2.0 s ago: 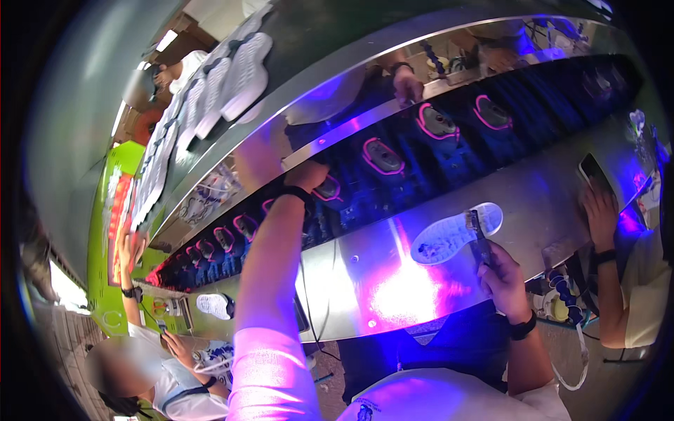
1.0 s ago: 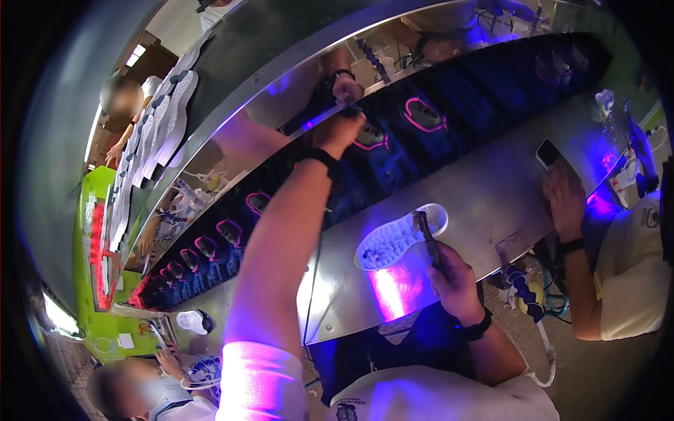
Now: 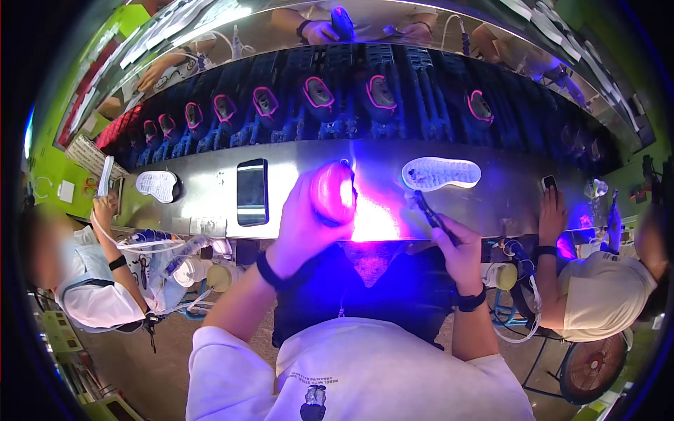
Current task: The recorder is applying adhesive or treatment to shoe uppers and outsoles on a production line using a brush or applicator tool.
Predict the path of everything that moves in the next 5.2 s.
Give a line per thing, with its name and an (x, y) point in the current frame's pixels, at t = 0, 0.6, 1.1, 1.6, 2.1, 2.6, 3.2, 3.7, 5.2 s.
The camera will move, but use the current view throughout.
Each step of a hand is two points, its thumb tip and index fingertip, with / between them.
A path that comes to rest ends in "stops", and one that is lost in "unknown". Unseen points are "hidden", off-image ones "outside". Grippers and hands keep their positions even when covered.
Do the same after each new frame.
black-handled adhesive brush: (432, 215) (392, 232) (396, 243) (414, 274) (429, 283) (449, 273) (452, 206) (442, 199) (455, 249)
dark shoe upper with pink trim: (335, 195) (349, 255) (350, 258) (358, 249) (374, 248) (402, 231) (400, 184) (392, 216) (407, 224)
left hand: (356, 220)/(333, 169) (349, 291)/(352, 269) (351, 292)/(355, 270) (364, 291)/(372, 258) (392, 282)/(392, 241) (426, 251)/(409, 204) (416, 208)/(397, 151) (386, 260)/(380, 185) (415, 234)/(404, 203)
right hand: (434, 232)/(435, 211) (396, 248)/(396, 235) (402, 256)/(401, 244) (421, 290)/(420, 274) (430, 298)/(427, 284) (445, 291)/(449, 275) (455, 221)/(457, 203) (449, 214)/(445, 194) (464, 264)/(459, 250)

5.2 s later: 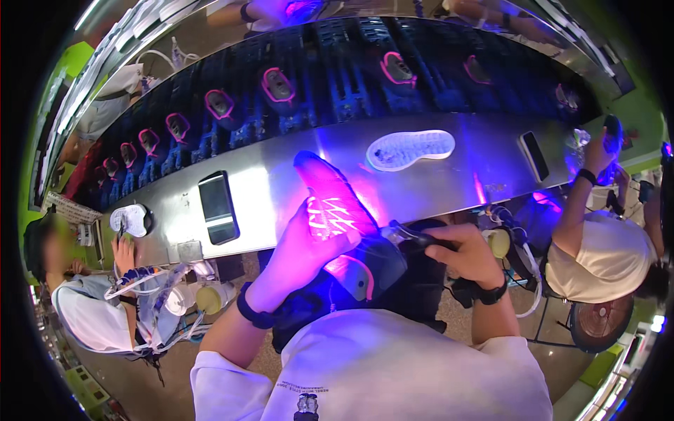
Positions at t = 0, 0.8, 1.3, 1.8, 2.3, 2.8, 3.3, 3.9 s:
black-handled adhesive brush: (415, 237) (431, 238) (397, 208) (406, 222) (397, 194) (436, 228) (436, 237) (447, 164)
dark shoe upper with pink trim: (345, 226) (339, 256) (335, 238) (340, 241) (345, 227) (346, 222) (352, 225) (303, 103)
left hand: (355, 238)/(343, 199) (314, 231)/(345, 228) (308, 227)/(359, 235) (318, 231)/(376, 248) (340, 247)/(349, 200) (322, 235)/(333, 197) (333, 234)/(372, 250) (320, 98)/(301, 80)
right hand: (427, 253)/(420, 236) (448, 256)/(441, 232) (418, 225)/(405, 197) (407, 236)/(401, 213) (403, 219)/(407, 194) (441, 249)/(442, 223) (453, 256)/(455, 228) (448, 189)/(445, 171)

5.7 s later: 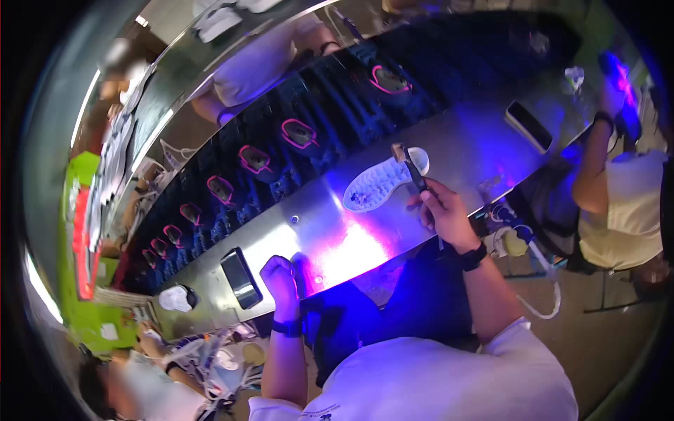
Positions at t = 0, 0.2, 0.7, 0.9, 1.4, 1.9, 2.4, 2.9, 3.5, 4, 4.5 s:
black-handled adhesive brush: (413, 172) (414, 172) (399, 190) (400, 188) (394, 186) (408, 224) (413, 196) (427, 175) (434, 189) (433, 254) (431, 255)
left hand: (284, 263)/(288, 265) (296, 267)/(300, 266) (373, 218)/(351, 193) (379, 203)/(351, 176) (382, 206)/(361, 182) (381, 210)/(360, 183) (384, 209)/(365, 179) (386, 209)/(367, 181) (392, 208)/(372, 180) (387, 212)/(365, 184) (389, 213)/(365, 182)
right hand: (423, 193)/(417, 179) (421, 196)/(419, 181) (418, 204)/(410, 187) (422, 194)/(415, 181) (410, 202)/(403, 185) (417, 250)/(410, 223) (432, 210)/(422, 187) (439, 193)/(439, 184) (444, 208)/(440, 190) (441, 286)/(437, 257) (439, 288)/(435, 257)

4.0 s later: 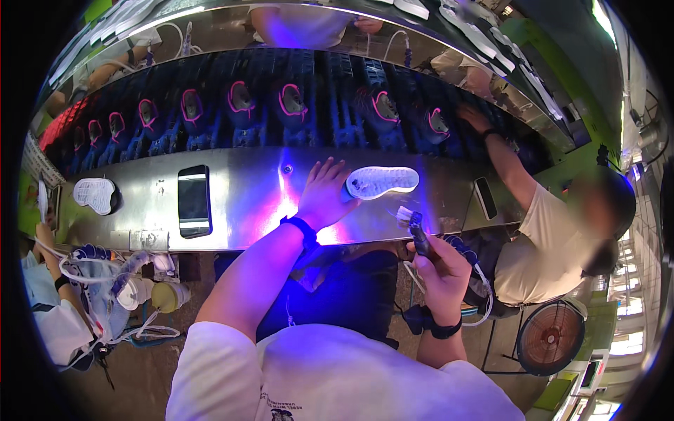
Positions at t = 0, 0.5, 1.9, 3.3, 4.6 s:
black-handled adhesive brush: (417, 234) (416, 234) (419, 180) (424, 221) (414, 204)
right hand: (413, 262)/(421, 236) (413, 262)/(419, 236) (422, 199)/(428, 182) (427, 249)/(424, 223) (417, 227)/(421, 209)

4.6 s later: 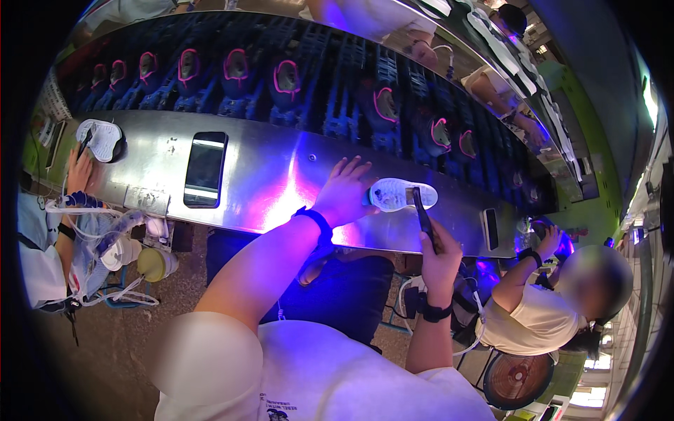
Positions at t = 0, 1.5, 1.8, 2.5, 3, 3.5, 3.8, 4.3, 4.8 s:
black-handled adhesive brush: (422, 215) (416, 206) (410, 207) (400, 214) (415, 209) (390, 237) (367, 225) (363, 245) (368, 242)
dark shoe upper with pink trim: (384, 107) (384, 107) (384, 107) (362, 107) (365, 144) (360, 238) (332, 248) (329, 244) (334, 244)
right hand: (421, 237)/(428, 220) (413, 226)/(416, 215) (403, 227)/(403, 217) (393, 234)/(398, 223) (407, 229)/(408, 217) (393, 253)/(395, 235) (373, 240)/(372, 225) (367, 257)/(365, 244) (373, 257)/(369, 241)

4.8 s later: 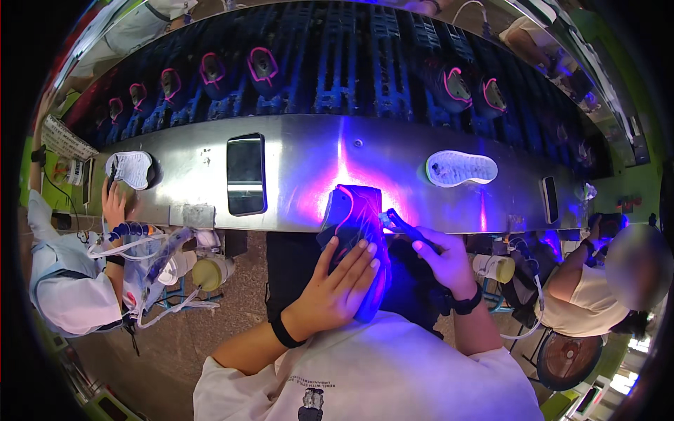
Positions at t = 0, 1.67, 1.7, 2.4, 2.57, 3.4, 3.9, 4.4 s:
black-handled adhesive brush: (406, 228) (445, 255) (446, 257) (473, 242) (477, 225) (471, 197) (474, 223) (462, 238)
dark shoe upper with pink trim: (357, 244) (427, 240) (428, 240) (442, 211) (439, 192) (428, 216) (455, 245) (458, 239)
left hand: (361, 287)/(372, 262) (432, 264)/(428, 225) (433, 265)/(428, 224) (456, 232)/(448, 187) (457, 219)/(443, 165) (413, 271)/(412, 188) (444, 285)/(437, 219) (448, 248)/(431, 220)
right hand: (413, 245)/(407, 228) (450, 274)/(447, 258) (449, 277)/(446, 260) (472, 262)/(479, 245) (478, 245)/(485, 227) (478, 217)/(477, 193) (482, 244)/(479, 223) (466, 254)/(465, 237)

